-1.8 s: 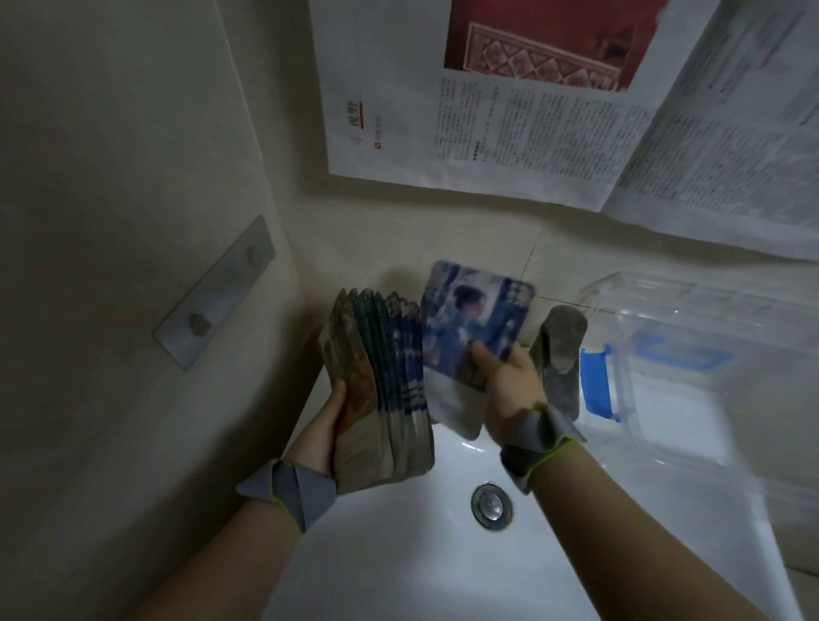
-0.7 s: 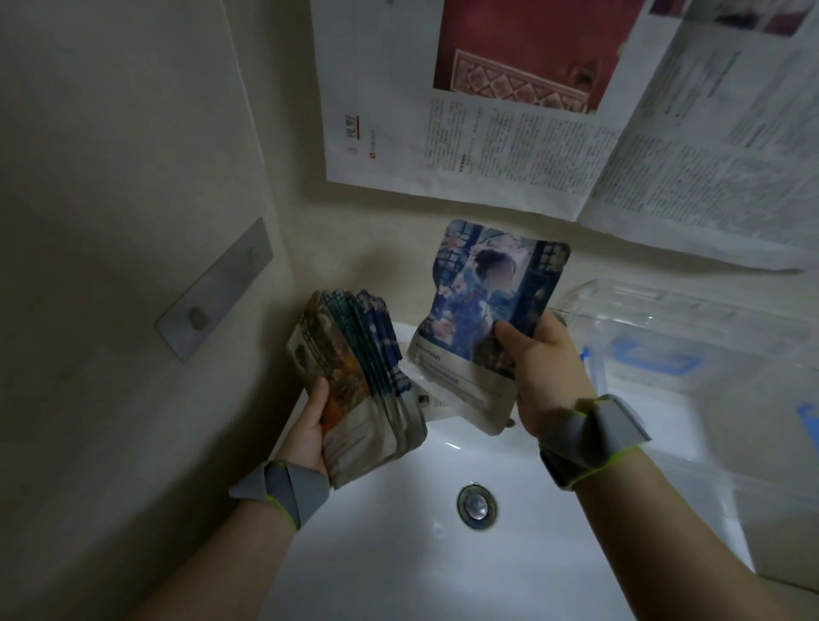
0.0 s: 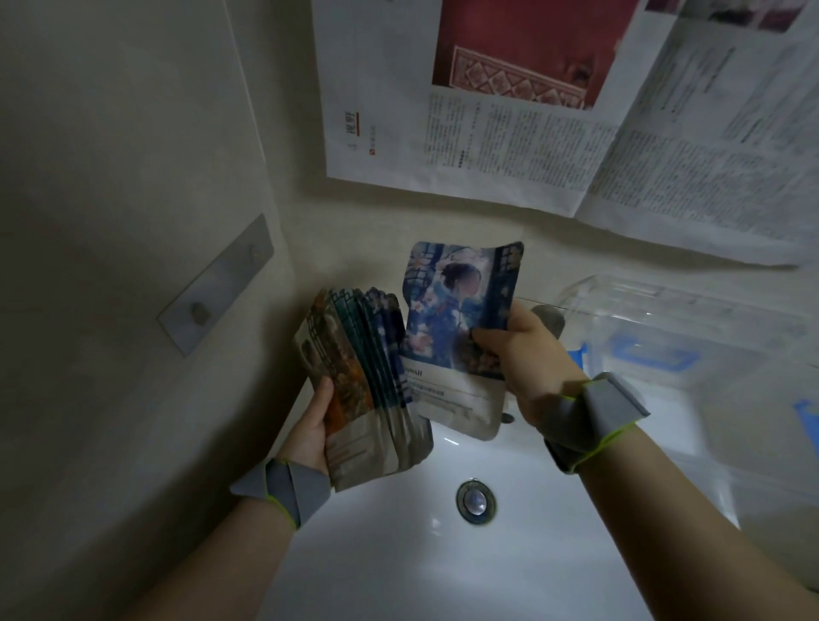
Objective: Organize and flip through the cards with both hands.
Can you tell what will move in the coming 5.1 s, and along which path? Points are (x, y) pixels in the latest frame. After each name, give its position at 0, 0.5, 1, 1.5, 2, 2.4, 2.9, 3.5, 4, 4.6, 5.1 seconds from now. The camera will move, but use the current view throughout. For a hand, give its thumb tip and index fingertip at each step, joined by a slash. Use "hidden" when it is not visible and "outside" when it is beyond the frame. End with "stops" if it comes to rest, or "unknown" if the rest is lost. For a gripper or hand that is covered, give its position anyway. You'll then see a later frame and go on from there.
stack of illustrated cards: (362, 387) (381, 402) (360, 386) (363, 366) (346, 359) (341, 363) (355, 374) (365, 395) (368, 411) (393, 426) (393, 444)
green illustrated card: (464, 369) (464, 369) (464, 369) (464, 369) (443, 370) (454, 357) (482, 332) (483, 334) (479, 353) (445, 412) (446, 433)
left hand: (336, 367)/(369, 368) (362, 404)/(393, 380) (347, 383)/(364, 364) (382, 370)/(368, 359) (341, 345)/(348, 351) (330, 347)/(337, 360) (341, 366)/(363, 368) (346, 397)/(373, 376) (359, 407)/(380, 388) (380, 422)/(395, 402) (381, 444)/(395, 418)
right hand: (465, 328)/(459, 303) (403, 338)/(432, 321) (349, 385)/(383, 358) (377, 355)/(381, 335) (407, 409)/(428, 357) (451, 357)/(445, 339) (509, 322)/(508, 310) (517, 321)/(508, 298) (509, 331)/(502, 306) (452, 370)/(481, 333) (470, 371)/(422, 395)

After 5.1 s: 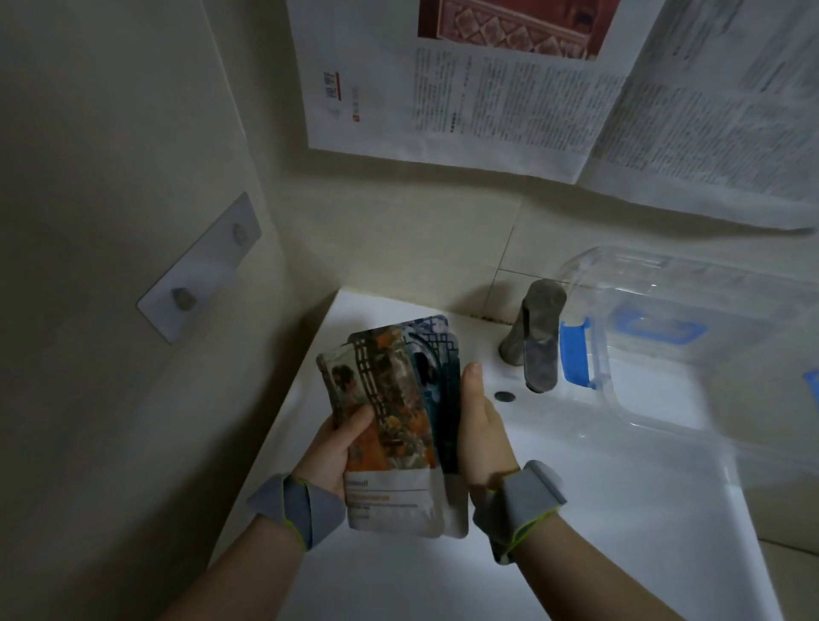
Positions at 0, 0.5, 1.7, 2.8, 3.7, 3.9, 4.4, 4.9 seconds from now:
stack of illustrated cards: (390, 429) (382, 429) (369, 405) (379, 384) (381, 343) (386, 316) (419, 292) (420, 274)
blue illustrated card: (464, 481) (464, 481) (452, 440) (484, 376) hidden hidden hidden hidden
left hand: (376, 430)/(393, 401) (378, 406)/(376, 401) (354, 394)/(362, 390) (358, 379)/(389, 358) (369, 331)/(382, 325) (384, 338)/(376, 307) (406, 310)/(400, 265) (419, 284)/(404, 253)
right hand: (468, 351)/(419, 377) (447, 372)/(407, 391) (455, 437)/(446, 429) (484, 303)/(463, 307) (410, 275)/(411, 280) (387, 356)/(415, 293) (423, 301)/(461, 263) (458, 262)/(465, 254)

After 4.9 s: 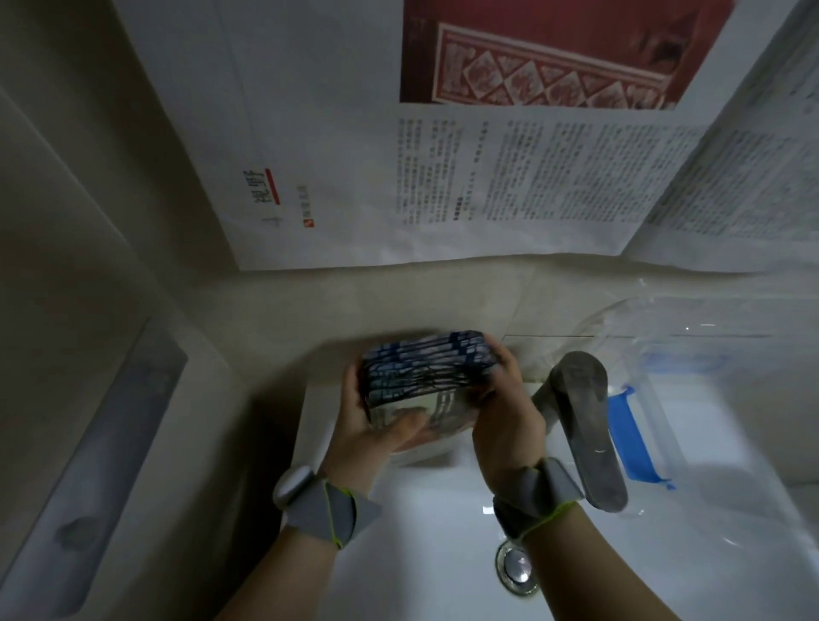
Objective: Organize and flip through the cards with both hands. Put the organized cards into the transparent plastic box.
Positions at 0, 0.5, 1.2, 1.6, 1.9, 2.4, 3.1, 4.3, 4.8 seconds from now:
stack of illustrated cards: (424, 387) (428, 390) (435, 359) (427, 365) (411, 363) (411, 366) (404, 370) (439, 369) (377, 370)
left hand: (440, 427)/(392, 353) (428, 384)/(398, 357) (428, 390)/(394, 353) (423, 393)/(391, 349) (402, 395)/(378, 347) (399, 416)/(374, 375) (403, 388)/(365, 351) (393, 418)/(370, 385) (361, 432)/(351, 395)
right hand: (472, 364)/(468, 336) (517, 345)/(469, 348) (519, 337)/(467, 321) (511, 340)/(462, 326) (513, 339)/(454, 334) (430, 408)/(432, 367) (438, 398)/(430, 346) (448, 425)/(428, 396) (447, 418)/(448, 349)

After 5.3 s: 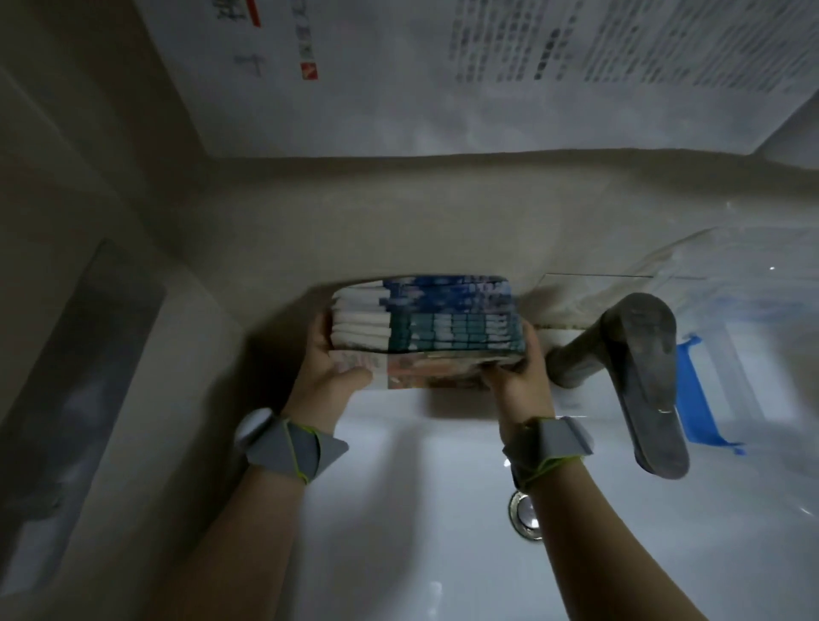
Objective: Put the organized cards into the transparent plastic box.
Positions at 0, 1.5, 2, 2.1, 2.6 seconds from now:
left hand: (390, 368)/(364, 305) (406, 376)/(367, 296) (362, 309)/(372, 288) (352, 306)/(369, 292) (337, 290)/(357, 293)
right hand: (467, 354)/(488, 306) (452, 351)/(471, 326) (453, 348)/(468, 330) (454, 348)/(468, 330) (467, 353)/(465, 323)

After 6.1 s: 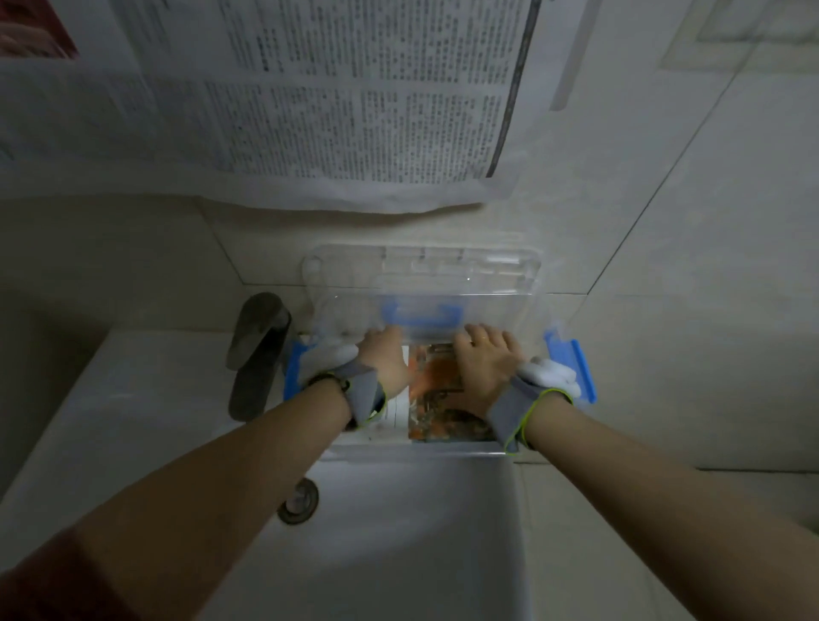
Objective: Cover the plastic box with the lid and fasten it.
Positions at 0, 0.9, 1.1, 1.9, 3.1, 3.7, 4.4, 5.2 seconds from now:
stack of illustrated cards: (433, 393) (435, 396) (442, 456) stops
clear lid with blue handle: (420, 297) (420, 297) (421, 296) (424, 290) (434, 399) (425, 364) (440, 353) (435, 345)
clear plastic box with blue latches: (429, 384) (436, 380) (434, 382) (432, 404) (434, 450) (426, 406) (437, 396) (433, 393)
left hand: (415, 365)/(400, 341) (417, 442)/(424, 422) (421, 444)/(420, 417) (419, 473)/(411, 445) (448, 506)/(436, 427) (463, 431)/(443, 413) (334, 383)/(327, 398) (327, 368)/(309, 334)
right hand: (446, 403)/(457, 350) (438, 406)/(439, 337) (458, 283)/(448, 268) (489, 254)/(479, 239) (499, 423)/(502, 404) (572, 372)/(572, 352) (418, 443)/(450, 408) (416, 457)/(429, 378)

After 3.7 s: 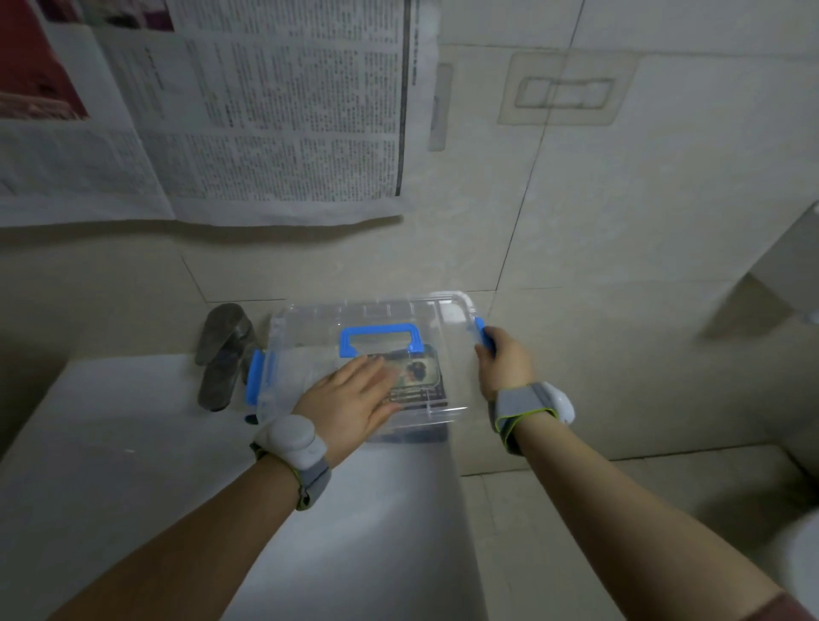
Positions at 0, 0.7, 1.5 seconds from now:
clear lid with blue handle: (371, 357) (381, 346) (376, 340)
left hand: (398, 389)/(386, 389) (293, 372)/(287, 388) (285, 353)/(269, 332)
right hand: (484, 345)/(484, 332) (365, 408)/(390, 381) (366, 426)/(372, 359)

